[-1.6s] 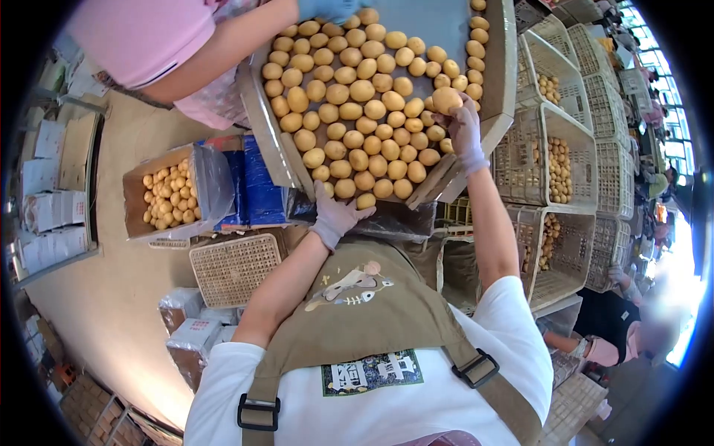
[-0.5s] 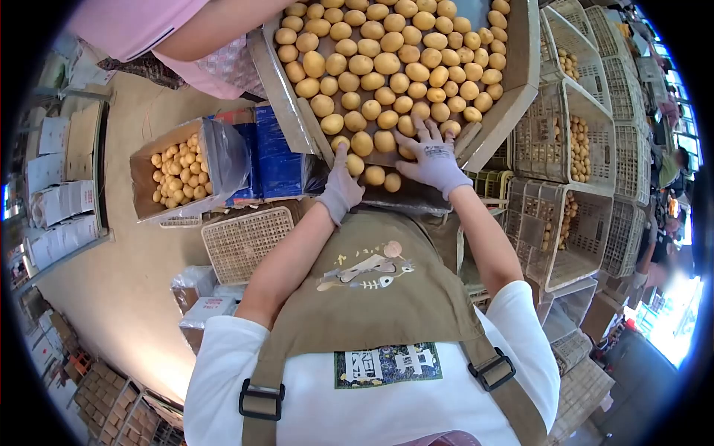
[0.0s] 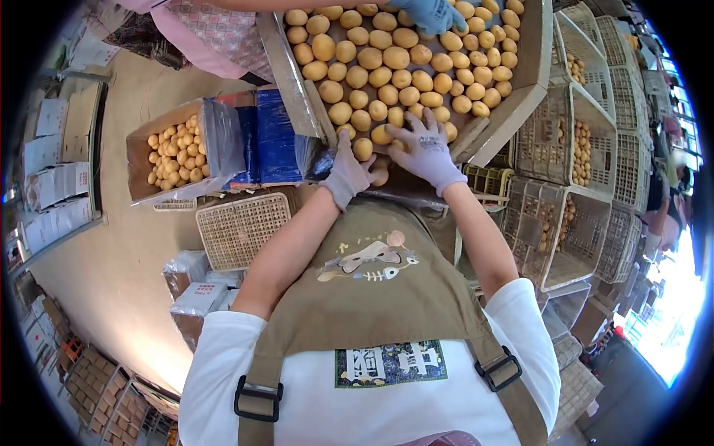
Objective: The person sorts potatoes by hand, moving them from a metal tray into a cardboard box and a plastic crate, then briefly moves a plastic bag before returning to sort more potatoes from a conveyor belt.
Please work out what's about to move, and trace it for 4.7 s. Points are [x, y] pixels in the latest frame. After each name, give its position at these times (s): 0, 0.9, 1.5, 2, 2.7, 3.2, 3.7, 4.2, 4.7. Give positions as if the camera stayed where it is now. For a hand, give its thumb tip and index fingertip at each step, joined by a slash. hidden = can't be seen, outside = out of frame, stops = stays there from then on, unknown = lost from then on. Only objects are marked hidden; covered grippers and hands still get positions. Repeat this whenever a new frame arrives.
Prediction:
small brownish potato: hidden hidden hidden hidden [443, 104] [461, 122] [535, 156] [512, 157] [505, 159]
left hand: [341, 128]/[366, 136] [341, 127]/[378, 135] [355, 130]/[370, 137] [337, 123]/[368, 129] [341, 127]/[380, 129] stops
right hand: [392, 153]/[388, 129] [450, 121]/[449, 110] [421, 127]/[425, 108] [404, 155]/[405, 119] [440, 102]/[443, 88] [481, 115]/[454, 115] [553, 160]/[531, 138] [530, 149]/[508, 137] [509, 162]/[505, 137]

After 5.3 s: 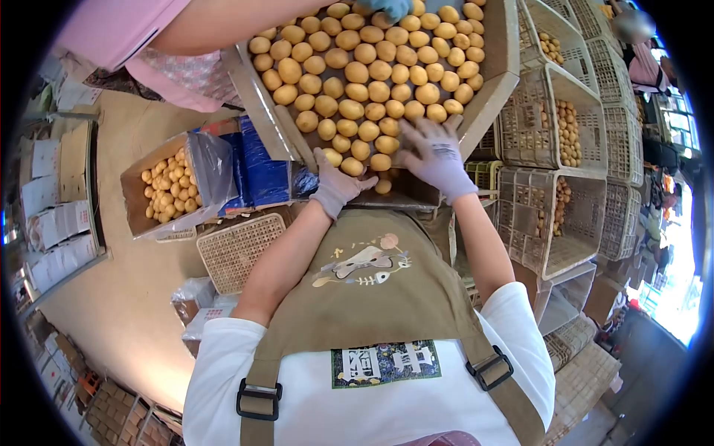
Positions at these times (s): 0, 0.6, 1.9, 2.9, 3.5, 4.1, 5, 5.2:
yellow potato: hidden [396, 63] [582, 165] hidden hidden hidden hidden hidden
left hand: [318, 144]/[352, 145] [313, 145]/[351, 139] [318, 143]/[356, 136] [330, 146]/[348, 148] [309, 140]/[350, 137] [322, 142]/[349, 148] [320, 144]/[348, 145] [333, 145]/[349, 148]
right hand: [405, 150]/[405, 124] [388, 69]/[403, 52] [566, 169]/[582, 158] [390, 130]/[392, 112] [380, 159]/[379, 121] [396, 121]/[400, 97] [383, 163]/[377, 137] [387, 114]/[396, 88]

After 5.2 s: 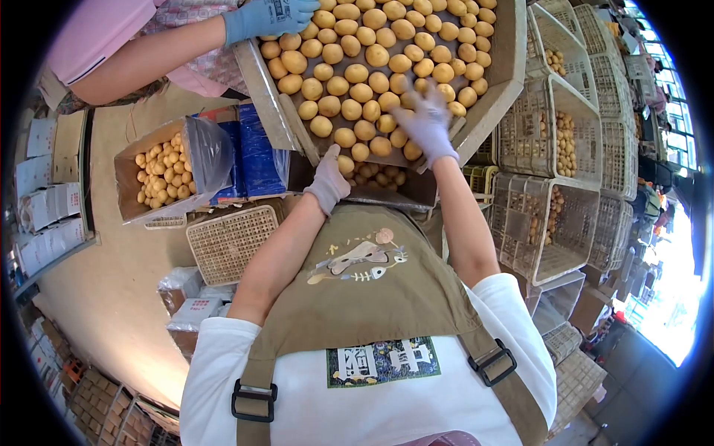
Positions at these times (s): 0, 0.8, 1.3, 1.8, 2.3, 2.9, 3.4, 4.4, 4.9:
large oval yellow potato: hidden [410, 97] [427, 125] [429, 132] [429, 142] [424, 122] [418, 133] hidden hidden
left hand: [334, 138]/[350, 143] [319, 131]/[352, 131] [318, 131]/[354, 132] unknown
right hand: [392, 110]/[402, 86] [416, 96]/[414, 86] [446, 114]/[412, 100] [442, 123]/[425, 103] [448, 120]/[421, 123] [424, 126]/[428, 100] [406, 147]/[416, 117] [364, 142]/[363, 130] [392, 118]/[393, 99]

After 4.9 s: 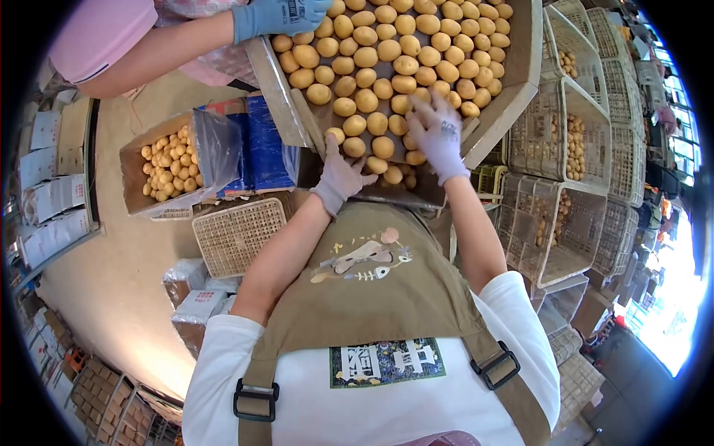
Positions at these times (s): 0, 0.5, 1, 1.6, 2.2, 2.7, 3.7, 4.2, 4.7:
large yellow potato: hidden [448, 95] [445, 96] [584, 81] hidden hidden hidden hidden hidden
left hand: [330, 132]/[356, 140] [330, 131]/[367, 133] [329, 130]/[369, 131] [332, 130]/[369, 134] [338, 131]/[371, 134] [338, 136]/[350, 142] [328, 129]/[360, 134] stops
right hand: [406, 117]/[407, 98] [434, 102]/[442, 87] [435, 107]/[456, 87] [572, 95]/[579, 86] [424, 156]/[423, 132] [417, 115]/[420, 99] [396, 103]/[394, 94] [345, 116]/[336, 102] [541, 135]/[556, 122]

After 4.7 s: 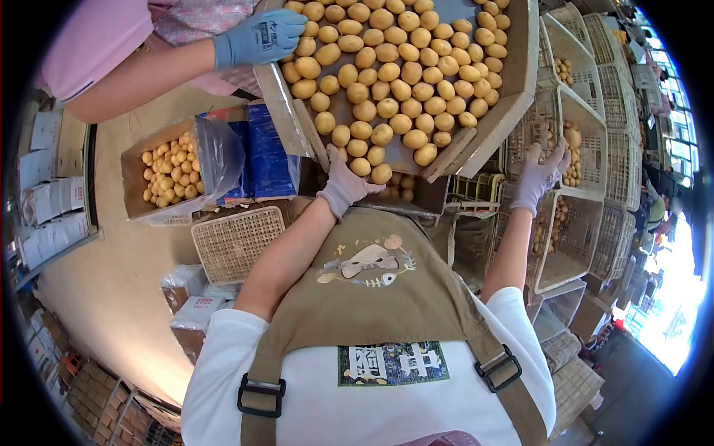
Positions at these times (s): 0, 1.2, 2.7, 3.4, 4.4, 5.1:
round yellow potato: hidden hidden [417, 75] [409, 89] hidden hidden
right hand: [537, 144]/[551, 131] [393, 165]/[394, 142] [485, 200]/[498, 187] [403, 95]/[409, 73] [412, 167]/[413, 150] [406, 129]/[415, 102]

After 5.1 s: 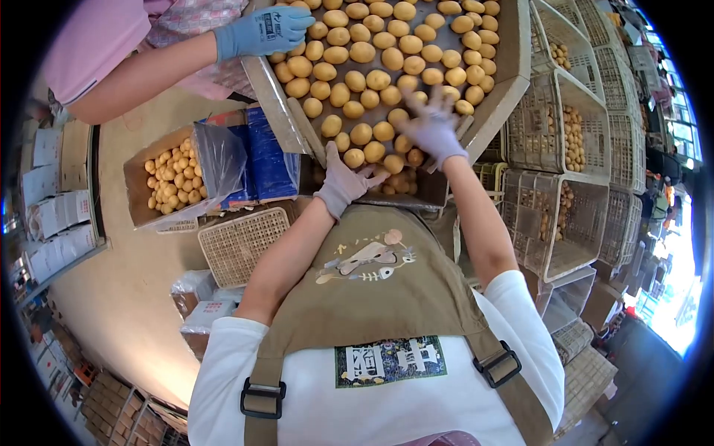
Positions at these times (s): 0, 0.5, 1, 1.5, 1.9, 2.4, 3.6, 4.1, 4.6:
left hand: [329, 141]/[361, 144] [326, 139]/[361, 144] [353, 147]/[360, 150] [339, 142]/[352, 146] [340, 136]/[361, 140] [322, 140]/[353, 144] [322, 139]/[357, 143] [357, 158]/[360, 148] [326, 135]/[360, 139]
right hand: [401, 121]/[409, 93] [390, 163]/[383, 137] [407, 119]/[407, 104] [393, 141]/[389, 114] [379, 147]/[376, 122] [386, 136]/[389, 103] [386, 156]/[382, 124] [412, 108]/[415, 95] [439, 71]/[444, 54]

